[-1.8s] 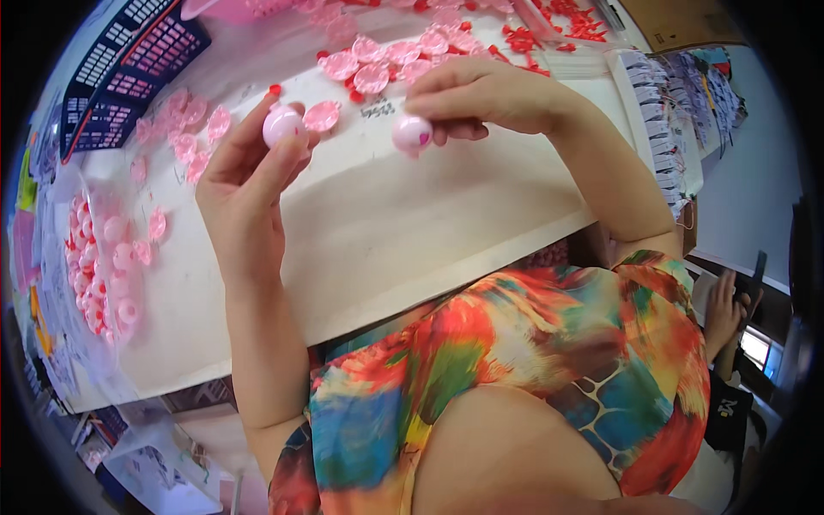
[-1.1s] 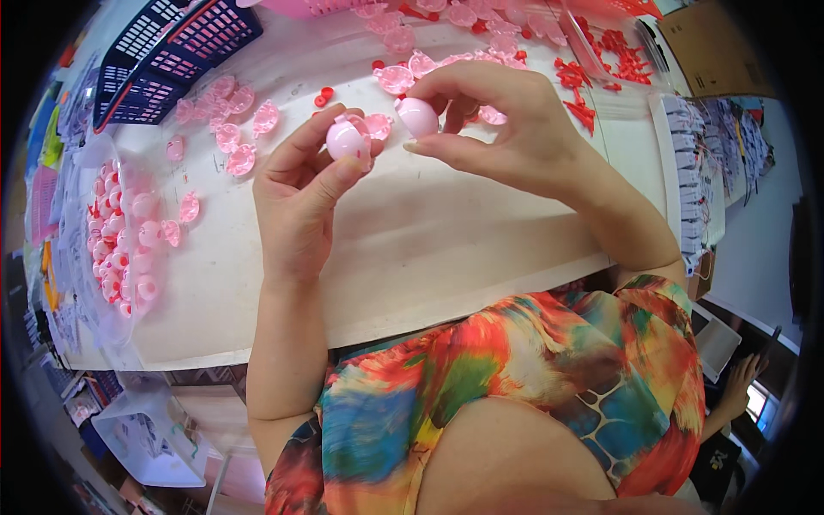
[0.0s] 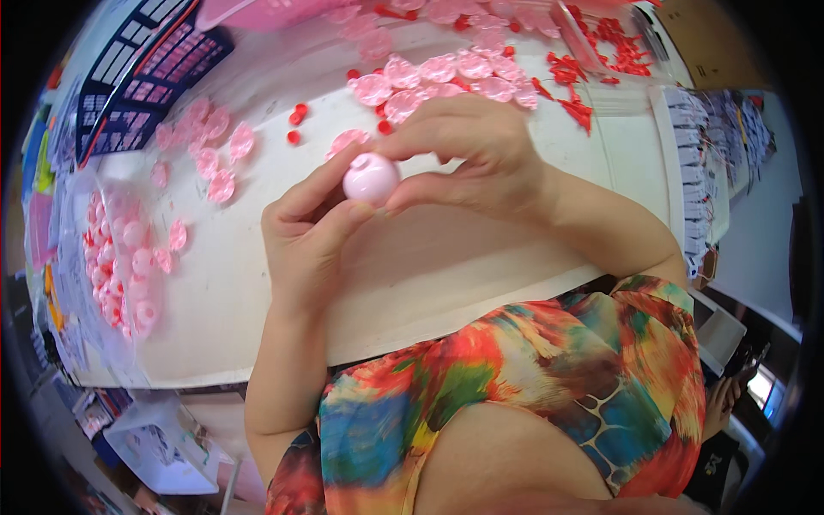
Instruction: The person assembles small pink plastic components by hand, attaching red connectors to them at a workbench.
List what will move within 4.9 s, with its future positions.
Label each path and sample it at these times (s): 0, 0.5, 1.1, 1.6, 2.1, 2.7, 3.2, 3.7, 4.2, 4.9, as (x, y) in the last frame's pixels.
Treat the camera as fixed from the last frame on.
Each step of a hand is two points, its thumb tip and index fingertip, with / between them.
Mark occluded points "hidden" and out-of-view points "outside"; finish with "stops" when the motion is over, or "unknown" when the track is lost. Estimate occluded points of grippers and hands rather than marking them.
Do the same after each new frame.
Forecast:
pink plastic shell piece: (360, 180) (355, 187) (304, 175) (340, 184) (367, 202) (375, 207) (376, 201) (373, 219) (320, 197) (338, 191)
pink plastic shell piece: (382, 179) (375, 188) (322, 175) (357, 183) (382, 202) (388, 208) (391, 202) (387, 221) (333, 199) (351, 187)
small red cap: hidden hidden (429, 135) (419, 133) (401, 174) (398, 189) (392, 180) (385, 200) (319, 174) (332, 170)
left hand: (371, 206)/(357, 145) (337, 203)/(351, 154) (291, 187)/(300, 140) (343, 194)/(349, 147) (371, 210)/(377, 168) (376, 215)/(390, 174) (365, 197)/(384, 161) (366, 218)/(385, 180) (298, 199)/(322, 150) (335, 203)/(341, 147)
right hand: (396, 191)/(381, 146) (394, 174)/(386, 134) (446, 132)/(446, 125) (440, 128)/(440, 122) (419, 176)/(407, 165) (411, 192)/(390, 176) (406, 189)/(391, 170) (404, 201)/(395, 190) (546, 75)/(548, 60) (490, 68)/(481, 47)

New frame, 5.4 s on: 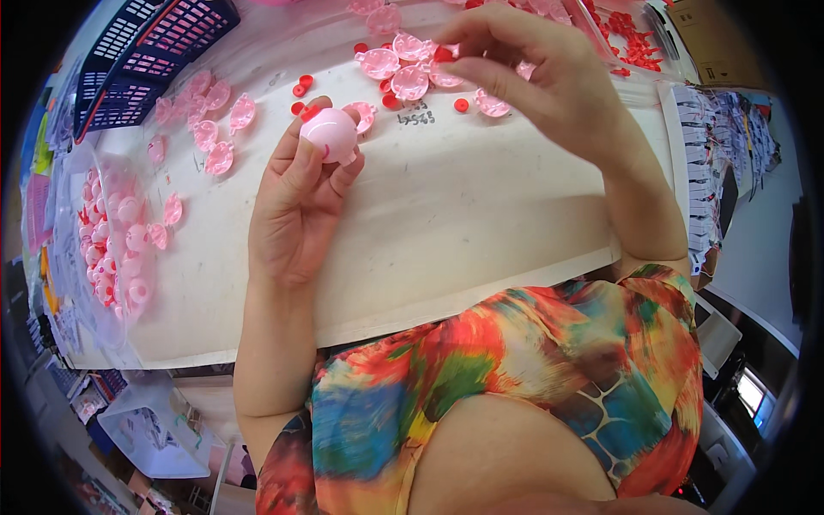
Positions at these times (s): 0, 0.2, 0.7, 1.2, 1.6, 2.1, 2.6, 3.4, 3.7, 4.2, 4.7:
pink plastic shell piece: (326, 136) (335, 137) (352, 142) (365, 146) (363, 148) (372, 150) (368, 151) (375, 157) (379, 155) (139, 166) hidden
pink plastic shell piece: (335, 129) (341, 126) (357, 134) (368, 138) (367, 139) (375, 142) (371, 143) (377, 148) (381, 146) (140, 158) hidden
small red cap: (308, 113) (308, 137) (324, 153) (335, 153) (337, 155) (341, 158) (337, 162) (348, 172) (353, 172) hidden hidden
red stem connector: (444, 54) (405, 123) (398, 125) (406, 130) (402, 137) (410, 138) (410, 136) (408, 139) (408, 138) hidden hidden
left hand: (311, 143)/(323, 101) (319, 140)/(330, 100) (345, 149)/(352, 106) (349, 152)/(364, 107) (348, 150)/(365, 110) (364, 155)/(368, 111) (372, 163)/(363, 111) (392, 174)/(368, 123) (396, 173)/(371, 121) (146, 177)/(127, 148) (213, 179)/(200, 160)
right hand: (468, 72)/(457, 52) (430, 119)/(422, 104) (425, 127)/(419, 112) (426, 133)/(421, 117) (417, 148)/(418, 125) (423, 142)/(422, 142) (424, 125)/(420, 143) (411, 119)/(438, 171) (412, 118)/(435, 168) (423, 119)/(430, 161) (404, 164)/(413, 177)

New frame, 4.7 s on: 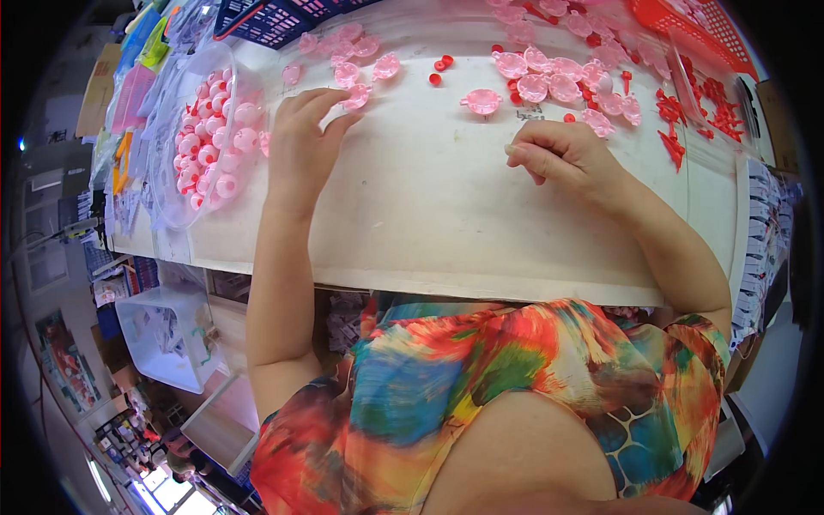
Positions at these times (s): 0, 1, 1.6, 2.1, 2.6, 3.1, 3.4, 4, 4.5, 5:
pink plastic shell piece: (357, 97) (498, 102) (448, 69) (478, 80) (489, 87) (490, 84) (488, 88) (495, 94) (495, 99) (473, 82)
pink plastic shell piece: hidden hidden hidden (537, 39) (517, 84) (531, 80) (516, 92) (513, 100) (496, 107) (477, 88)
left hand: (346, 113)/(340, 93) (490, 102)/(511, 105) (430, 64)/(447, 51) (460, 73)/(478, 62) (484, 85)/(494, 67) (496, 100)/(490, 64) (498, 106)/(491, 68) (503, 120)/(500, 80) (489, 124)/(485, 81) (476, 97)/(466, 63)
right hand: (519, 150)/(522, 166) (539, 120)/(538, 108) (550, 41)/(551, 30) (553, 23)/(534, 22) (533, 88)/(524, 73) (539, 87)/(527, 74) (534, 92)/(518, 80) (522, 105)/(513, 100) (513, 117)/(505, 114) (637, 68)/(637, 38)

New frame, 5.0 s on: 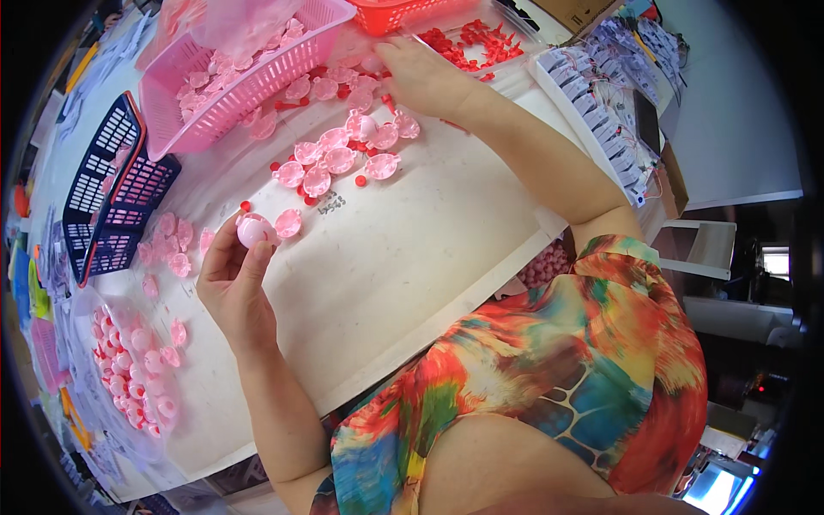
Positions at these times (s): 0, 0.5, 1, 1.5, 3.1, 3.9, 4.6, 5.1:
pink plastic shell piece: (251, 232) (249, 227) (247, 228) (243, 224) (289, 238) (296, 232) (285, 234) (288, 242)
pink plastic shell piece: (260, 230) (258, 224) (255, 225) (252, 222) (297, 241) (303, 236) (292, 239) (295, 249)
pink plastic shell piece: (372, 61) (354, 89) (334, 198) (344, 234) (303, 228) (309, 223) (300, 228) (303, 239)
left hand: (262, 240)/(242, 215) (253, 234)/(245, 208) (243, 235)/(244, 211) (243, 232)/(240, 206) (303, 256)/(282, 215) (309, 250)/(289, 207) (299, 251)/(274, 216) (289, 251)/(280, 220)
right hand: (385, 82)/(370, 55) (356, 96)/(347, 88) (341, 195)/(327, 182) (351, 239)/(333, 222) (320, 236)/(300, 209) (317, 230)/(309, 216) (311, 232)/(306, 221) (309, 205)/(308, 193)

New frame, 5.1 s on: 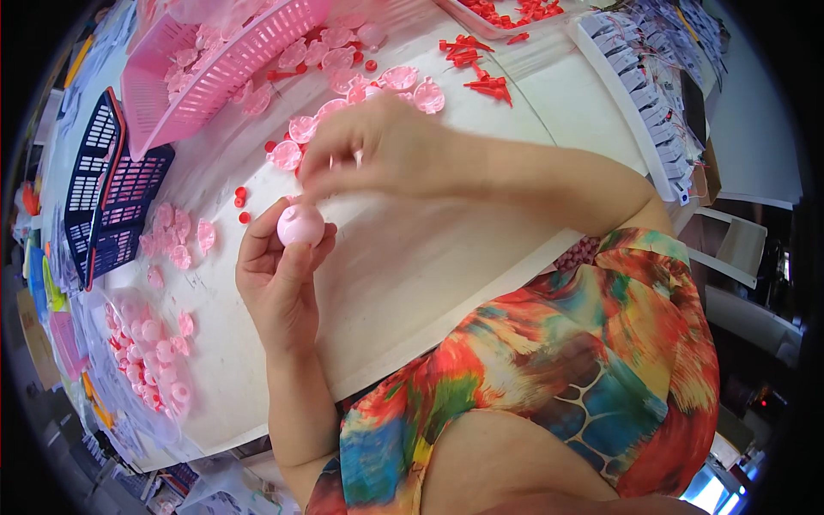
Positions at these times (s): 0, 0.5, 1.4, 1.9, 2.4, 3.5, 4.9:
pink plastic shell piece: (294, 227) (299, 228) (276, 223) (286, 226) (287, 226) (312, 233) (294, 234)
pink plastic shell piece: (301, 234) (308, 233) (284, 228) (295, 230) (296, 230) (319, 236) (302, 239)
pink plastic shell piece: (310, 223) (314, 219) (289, 215) (300, 217) (301, 218) (323, 227) (308, 228)
small red cap: hidden hidden hidden (342, 165) (342, 165) (323, 214) (292, 214)
left hand: (294, 239)/(284, 201) (307, 239)/(295, 195) (277, 230)/(268, 189) (290, 235)/(282, 193) (294, 237)/(288, 194) (320, 242)/(310, 195) (277, 242)/(295, 195)
right hand: (314, 187)/(314, 171) (380, 58)/(379, 50) (365, 149)/(359, 135) (377, 152)/(383, 143) (362, 158)/(367, 144) (345, 209)/(322, 204) (379, 40)/(374, 32)

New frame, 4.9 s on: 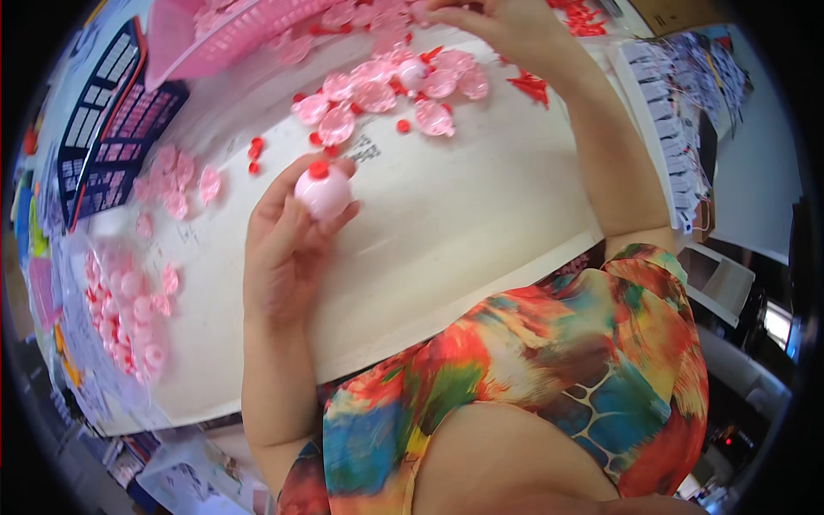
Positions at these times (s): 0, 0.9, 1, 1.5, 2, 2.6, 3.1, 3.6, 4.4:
pink plastic shell piece: (317, 192) (309, 179) (297, 177) (294, 178) (313, 178) (320, 181) (329, 186) stops
pink plastic shell piece: (324, 198) (315, 183) (302, 181) (299, 182) (318, 181) (325, 184) (334, 189) stops
pink plastic shell piece: (333, 188) (313, 167) (299, 164) (296, 166) (313, 166) (321, 170) (329, 174) stops
small red cap: (318, 170) (282, 181) (268, 179) (268, 191) (288, 190) (294, 193) (304, 198) (303, 197) (310, 200)
red stem connector: hidden hidden hidden (353, 152) (346, 160) (354, 158) (359, 169) stops
left hand: (300, 196)/(322, 152) (315, 188)/(305, 144) (296, 180)/(293, 142) (284, 187)/(282, 145) (314, 187)/(304, 148) (320, 191)/(314, 148) (330, 194)/(323, 156) (334, 194)/(325, 154) (345, 199)/(323, 153)
right hand: (444, 14)/(437, 7) (444, 39)/(438, 29) (439, 28)/(434, 16) (375, 146)/(364, 132) (371, 159)/(359, 146) (367, 161)/(356, 143) (375, 174)/(366, 158) (374, 175)/(375, 155) (363, 145)/(393, 190)

